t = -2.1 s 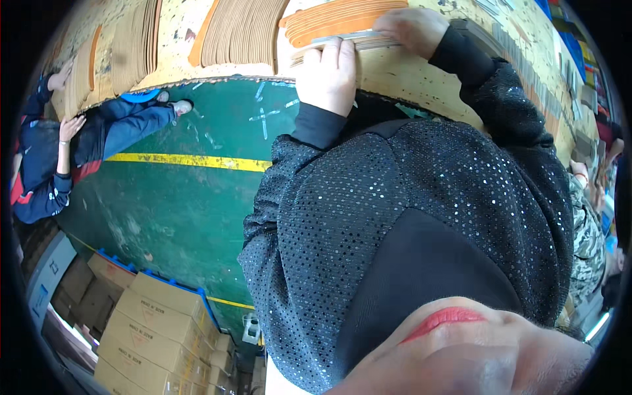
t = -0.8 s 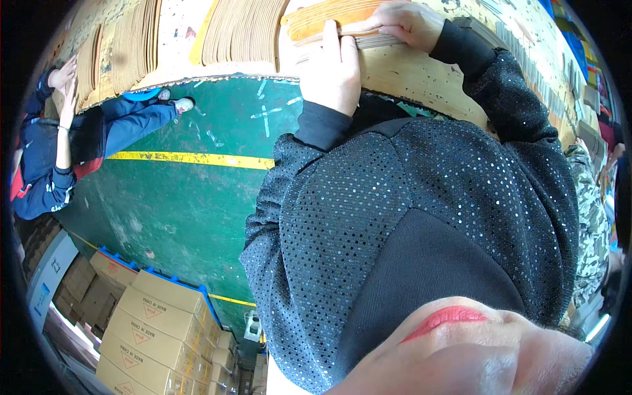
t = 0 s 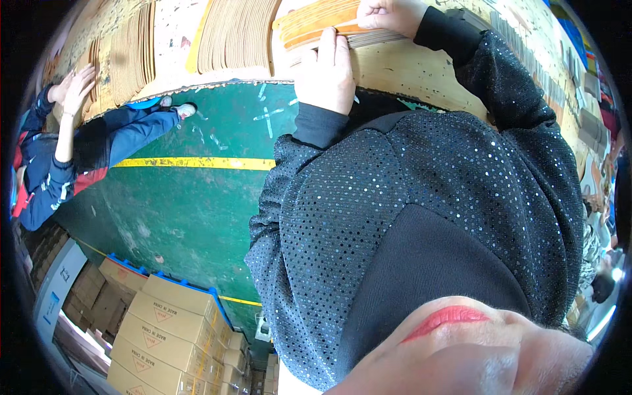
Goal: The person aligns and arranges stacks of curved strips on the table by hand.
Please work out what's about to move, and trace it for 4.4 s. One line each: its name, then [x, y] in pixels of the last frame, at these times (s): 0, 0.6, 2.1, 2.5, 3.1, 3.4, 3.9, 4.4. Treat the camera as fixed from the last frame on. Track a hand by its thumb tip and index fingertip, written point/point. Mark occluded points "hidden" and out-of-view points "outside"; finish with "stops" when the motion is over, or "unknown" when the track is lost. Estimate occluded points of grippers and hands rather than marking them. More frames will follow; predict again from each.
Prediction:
stack of interleaved curved strips: [355, 39] [356, 35] [355, 44] [354, 42] [354, 39] [355, 41] [356, 40] [370, 36]
right hand: [360, 24]/[364, 22] [355, 3]/outside [388, 32]/[384, 29] [391, 29]/[385, 27] [378, 11]/[375, 9] [376, 21]/[366, 15] [370, 26]/[367, 24] outside

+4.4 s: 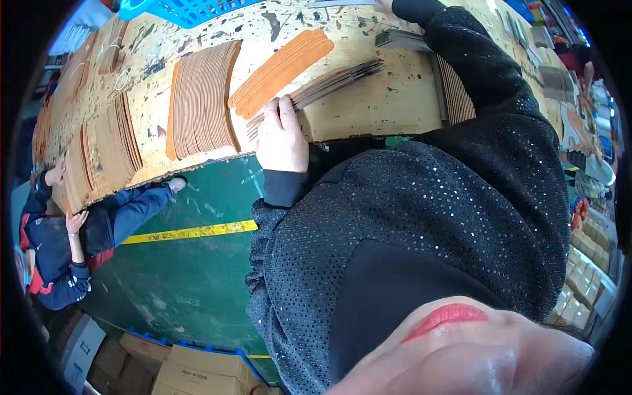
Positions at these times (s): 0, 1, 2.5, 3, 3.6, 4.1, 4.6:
stack of interleaved curved strips: [314, 90] [303, 94] [309, 88] [312, 84] [309, 84] [304, 93] [301, 99]
thin metal strip: hidden hidden hidden hidden hidden [279, 81] [294, 90]
right hand: outside [332, 66]/[330, 66] [314, 72]/[307, 77] [386, 2]/[390, 1] [371, 12]/[379, 8] [308, 64]/[306, 63] [327, 74]/[321, 72]

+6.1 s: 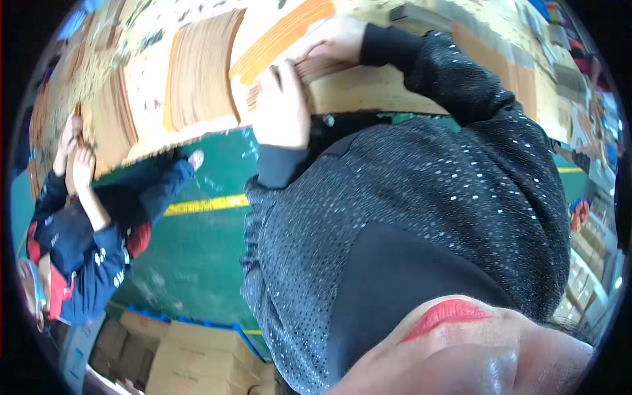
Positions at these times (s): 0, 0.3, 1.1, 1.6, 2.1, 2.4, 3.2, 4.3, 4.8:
left hand: [295, 86]/[287, 63] [291, 93]/[281, 71] [290, 90]/[284, 72] [286, 95]/[280, 76] [285, 90]/[280, 64] [285, 91]/[280, 67] [292, 94]/[286, 68] stops
right hand: [309, 56]/[301, 57] outside outside outside [341, 32]/[343, 32] [340, 33]/[340, 33] [332, 41]/[333, 38] [333, 39]/[334, 35] [334, 47]/[337, 41]

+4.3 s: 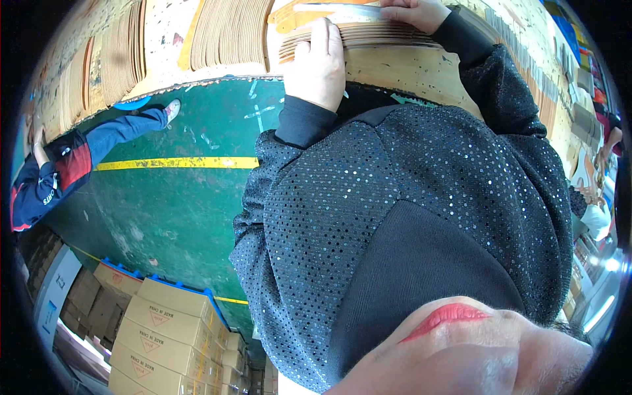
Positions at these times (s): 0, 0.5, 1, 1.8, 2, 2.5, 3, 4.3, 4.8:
thin metal strip: [348, 10] [349, 20] [350, 16] outside hidden hidden hidden hidden hidden
right hand: [382, 12]/[383, 9] [380, 20]/[384, 16] [381, 12]/[383, 8] outside outside outside outside [374, 20]/[365, 17] [364, 1]/outside

